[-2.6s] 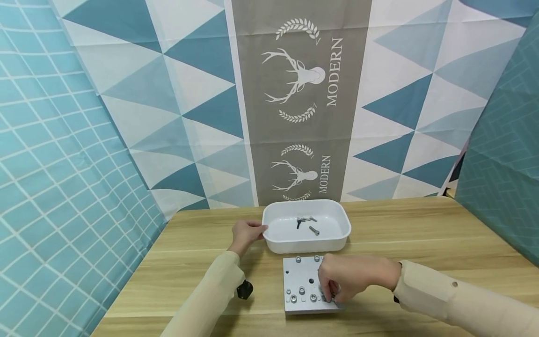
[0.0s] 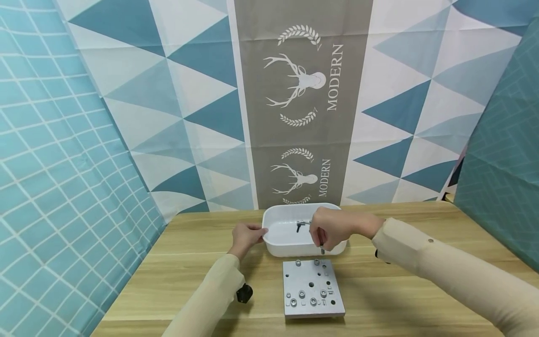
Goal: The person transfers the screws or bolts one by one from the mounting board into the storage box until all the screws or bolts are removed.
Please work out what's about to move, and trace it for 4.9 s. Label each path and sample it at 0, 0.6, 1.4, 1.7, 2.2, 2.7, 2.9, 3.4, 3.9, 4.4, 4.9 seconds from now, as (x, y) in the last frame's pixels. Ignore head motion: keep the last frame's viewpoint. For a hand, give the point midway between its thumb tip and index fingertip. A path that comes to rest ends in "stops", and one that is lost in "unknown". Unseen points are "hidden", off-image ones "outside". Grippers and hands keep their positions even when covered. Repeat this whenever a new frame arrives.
large silver bolt: (323, 249) (323, 237) (317, 223) (314, 224) (312, 222) (308, 229) stops
right hand: (318, 249) (317, 237) (309, 224) (308, 223) (303, 218) (305, 224) (308, 231) (310, 251) (311, 274) (311, 299) (311, 308)

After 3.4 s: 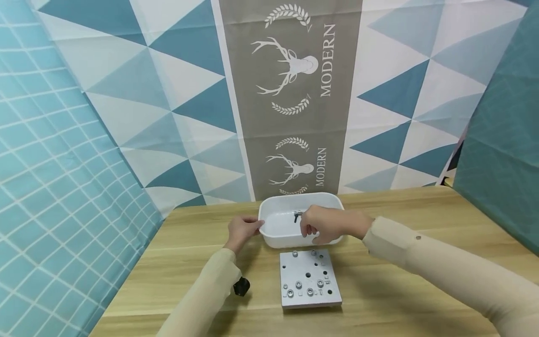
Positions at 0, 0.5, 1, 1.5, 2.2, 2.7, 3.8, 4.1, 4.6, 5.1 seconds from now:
large silver bolt: (310, 292) (310, 292) (310, 292) (310, 292) (309, 292) (310, 292) (310, 289) (310, 285) (310, 276) (307, 255)
right hand: (306, 242) (307, 265) (307, 290) (307, 299) (304, 299) (305, 299) (304, 292) (304, 286) (302, 275) (301, 256)

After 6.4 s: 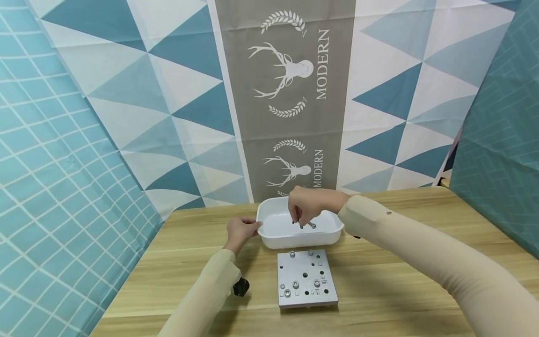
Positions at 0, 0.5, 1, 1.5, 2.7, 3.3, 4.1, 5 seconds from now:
large silver bolt: (302, 226) (296, 217) (293, 211) (286, 215) stops
right hand: (294, 224) (292, 215) (288, 207) (288, 204) (287, 233) (283, 258) (284, 294) (282, 300)

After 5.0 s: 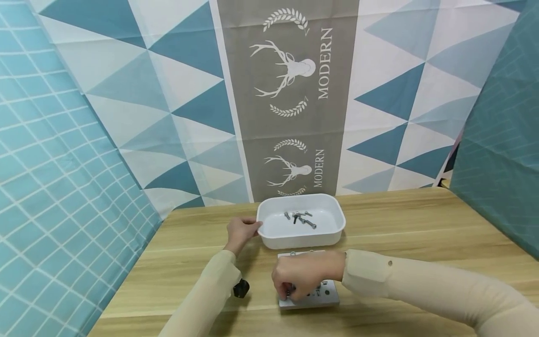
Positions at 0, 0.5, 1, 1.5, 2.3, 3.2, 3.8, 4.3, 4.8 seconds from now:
large silver bolt: (288, 292) (287, 292) (293, 267) (297, 243) (297, 220) (292, 213) (294, 213) (287, 225) (287, 225)
right hand: (283, 301) (282, 294) (289, 269) (292, 243) (293, 220) (286, 208) (291, 209) (291, 212) (291, 219)

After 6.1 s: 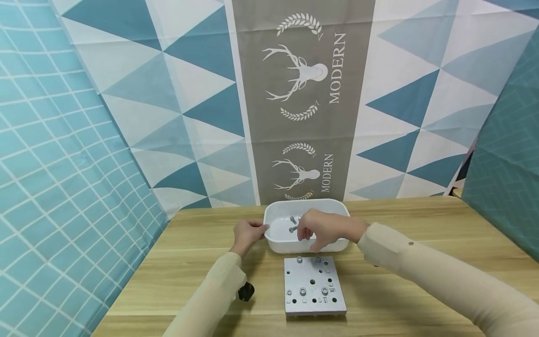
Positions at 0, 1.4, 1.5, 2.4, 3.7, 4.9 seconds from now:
small silver bolt: (289, 292) (289, 292) (289, 292) (287, 295) (287, 290) (295, 264)
right hand: (302, 248) (285, 298) (286, 298) (284, 300) (284, 289) (290, 264)

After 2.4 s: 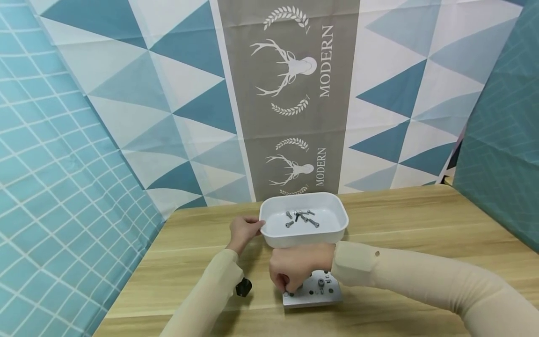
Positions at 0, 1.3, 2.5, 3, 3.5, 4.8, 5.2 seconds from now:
small silver bolt: (285, 288) (284, 283) (291, 258) (294, 249) (298, 235) (300, 211) (301, 208)
right hand: (282, 294) (281, 283) (286, 258) (289, 249) (292, 235) (297, 210) (297, 206)

